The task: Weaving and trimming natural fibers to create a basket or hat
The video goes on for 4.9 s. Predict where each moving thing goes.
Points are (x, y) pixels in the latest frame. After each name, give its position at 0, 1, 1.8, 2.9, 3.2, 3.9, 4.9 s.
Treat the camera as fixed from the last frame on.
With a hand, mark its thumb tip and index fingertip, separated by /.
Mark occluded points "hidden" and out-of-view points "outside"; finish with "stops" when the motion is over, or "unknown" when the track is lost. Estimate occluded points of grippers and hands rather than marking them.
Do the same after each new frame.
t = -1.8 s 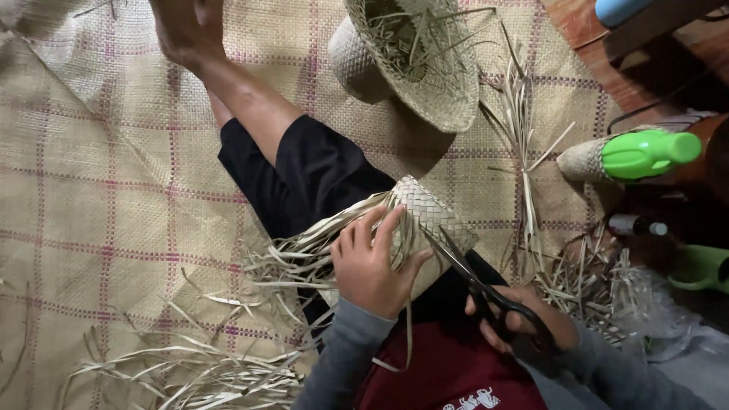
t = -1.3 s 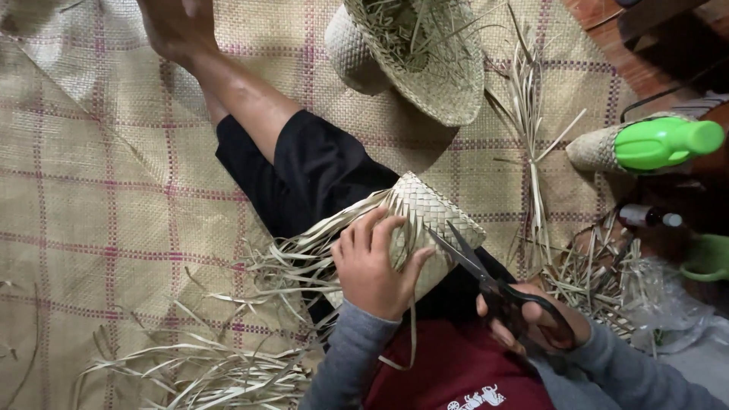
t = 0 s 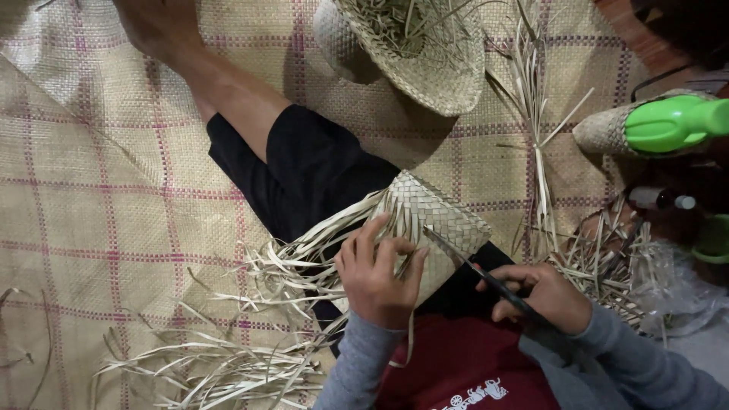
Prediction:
black-handled scissors: (492, 281) (488, 277) (472, 212) (449, 179) (450, 179) (451, 180) (491, 291)
left hand: (424, 245)/(407, 252) (426, 243)/(409, 253) (423, 243)/(411, 242) (413, 254)/(426, 243) (409, 253)/(426, 242) (406, 252)/(422, 238) (402, 244)/(404, 242)
right hand: (495, 320)/(482, 291) (495, 315)/(491, 276) (445, 240)/(457, 188) (445, 224)/(439, 205) (446, 225)/(439, 205) (447, 226)/(439, 205) (534, 313)/(478, 315)

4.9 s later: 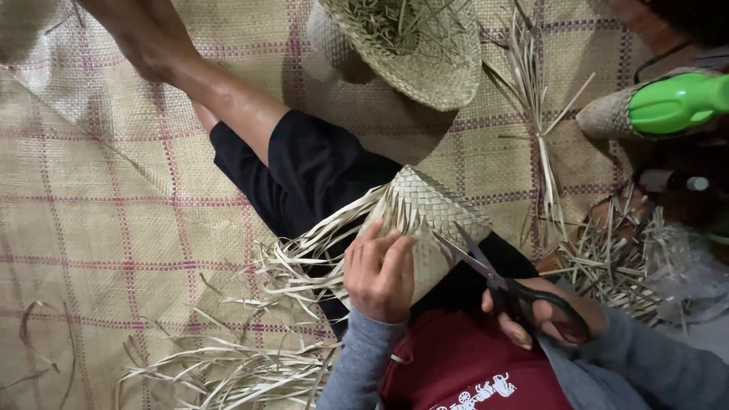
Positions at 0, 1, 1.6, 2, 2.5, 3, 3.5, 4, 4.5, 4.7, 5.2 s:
right hand: (543, 304)/(487, 308) (497, 318)/(478, 287) (510, 304)/(496, 291) (502, 307)/(490, 283) (496, 311)/(487, 282) (494, 310)/(486, 282) (517, 315)/(486, 284) (543, 291)/(491, 301) (508, 310)/(487, 295) (502, 313)/(489, 291) (501, 309)/(491, 287)

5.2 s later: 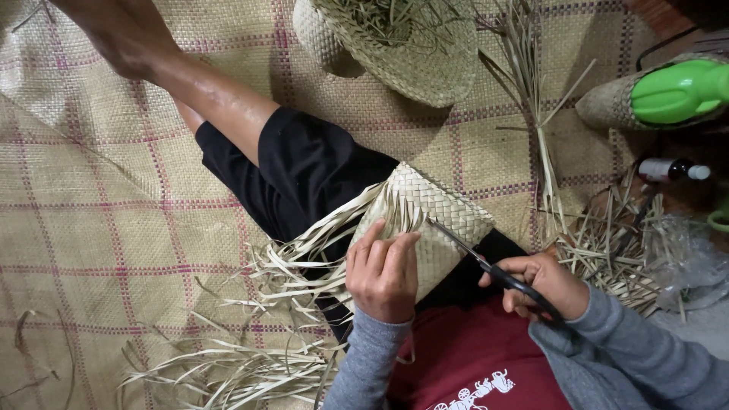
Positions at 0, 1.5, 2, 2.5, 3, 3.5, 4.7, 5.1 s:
small woven straw basket: (424, 228) (430, 257) (417, 264) (412, 263) (396, 252) (396, 251) (409, 259) (411, 260)
black-handled scissors: (493, 271) (538, 211) (501, 200) (495, 190) (472, 186) (519, 276) (502, 251) (497, 250)
left hand: (404, 233)/(416, 235) (386, 232)/(385, 233) (371, 224)/(366, 225) (362, 220)/(359, 222) (344, 204)/(344, 200) (351, 208)/(351, 208) (363, 220)/(361, 219) (365, 221)/(363, 220)
right hand: (503, 305)/(492, 282) (505, 245)/(522, 188) (479, 222)/(485, 175) (474, 221)/(476, 175) (450, 215)/(459, 157) (566, 315)/(496, 277) (552, 273)/(495, 269) (533, 274)/(493, 262)

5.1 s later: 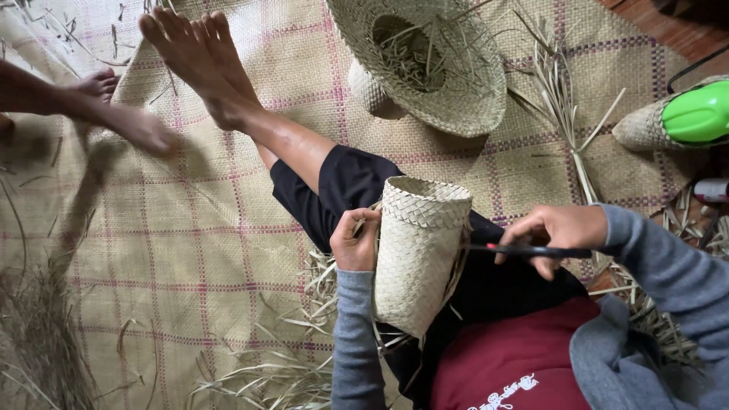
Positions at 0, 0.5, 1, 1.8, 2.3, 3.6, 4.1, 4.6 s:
small woven straw basket: (418, 255) (405, 257) (399, 258) (79, 292) (322, 269) (345, 249) (322, 255) (323, 253)
black-handled scissors: (503, 248) (498, 204) (478, 191) (499, 193) (493, 256) (362, 278) (391, 295) (398, 300)
left hand: (377, 220)/(374, 217) (365, 219)/(364, 219) (371, 224)/(362, 220) (161, 322)/(155, 326) (312, 322)/(298, 306) (355, 323)/(353, 320) (342, 327)/(341, 319) (347, 326)/(342, 314)
right hand: (540, 271)/(501, 261) (505, 243)/(490, 197) (459, 221)/(461, 170) (480, 229)/(473, 171) (496, 310)/(464, 243) (383, 311)/(370, 278) (414, 322)/(388, 282) (431, 304)/(386, 283)

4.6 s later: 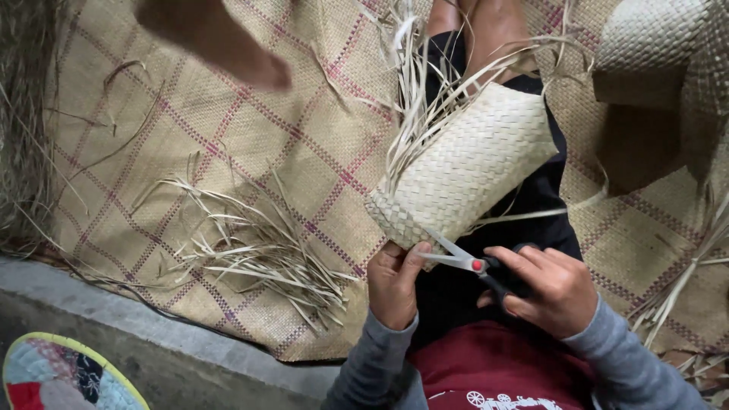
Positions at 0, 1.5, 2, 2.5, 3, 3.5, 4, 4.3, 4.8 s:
small woven straw basket: (465, 167) (464, 181) (465, 183) (449, 176) (445, 179) (453, 180) (418, 169) (421, 203) (422, 214)
black-handled scissors: (485, 269) (491, 275) (487, 279) (490, 271) (491, 274) (492, 280) (485, 281) (472, 284) (463, 284)
left hand: (425, 251)/(425, 236) (439, 247)/(429, 254) (428, 244)/(422, 239) (417, 244)/(412, 237) (423, 247)/(412, 240) (449, 259)/(439, 248) (389, 238)/(390, 231) (385, 257)/(386, 269) (396, 264)/(396, 286)
right hand: (510, 298)/(494, 248) (488, 315)/(487, 275) (488, 326)/(478, 289) (504, 318)/(479, 277) (501, 321)/(478, 278) (495, 326)/(480, 282) (486, 320)/(480, 274) (474, 326)/(467, 278) (456, 321)/(462, 272)

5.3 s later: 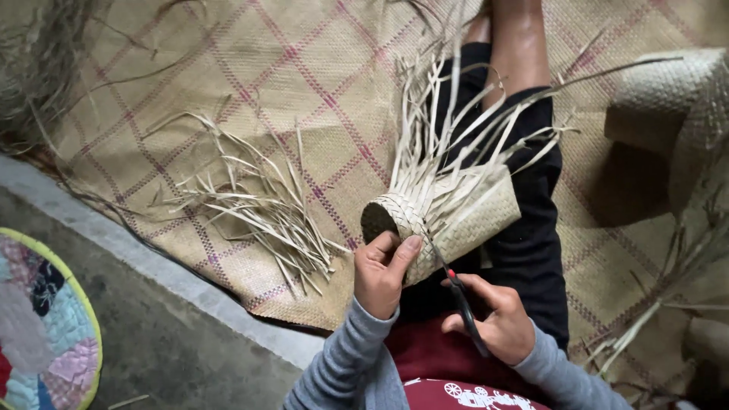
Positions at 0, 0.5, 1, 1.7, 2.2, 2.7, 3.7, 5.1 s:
left hand: (415, 244)/(416, 258) (424, 249)/(423, 260) (420, 246)/(420, 253) (420, 249)/(422, 251) (418, 252)/(418, 256) (419, 253)/(421, 255) (393, 244)/(397, 232) (414, 250)/(415, 240)
right hand: (441, 331)/(447, 284) (446, 335)/(445, 300) (443, 332)/(440, 296) (441, 329)/(445, 298) (442, 330)/(446, 302) (445, 329)/(449, 302) (465, 321)/(449, 293) (454, 338)/(448, 306)

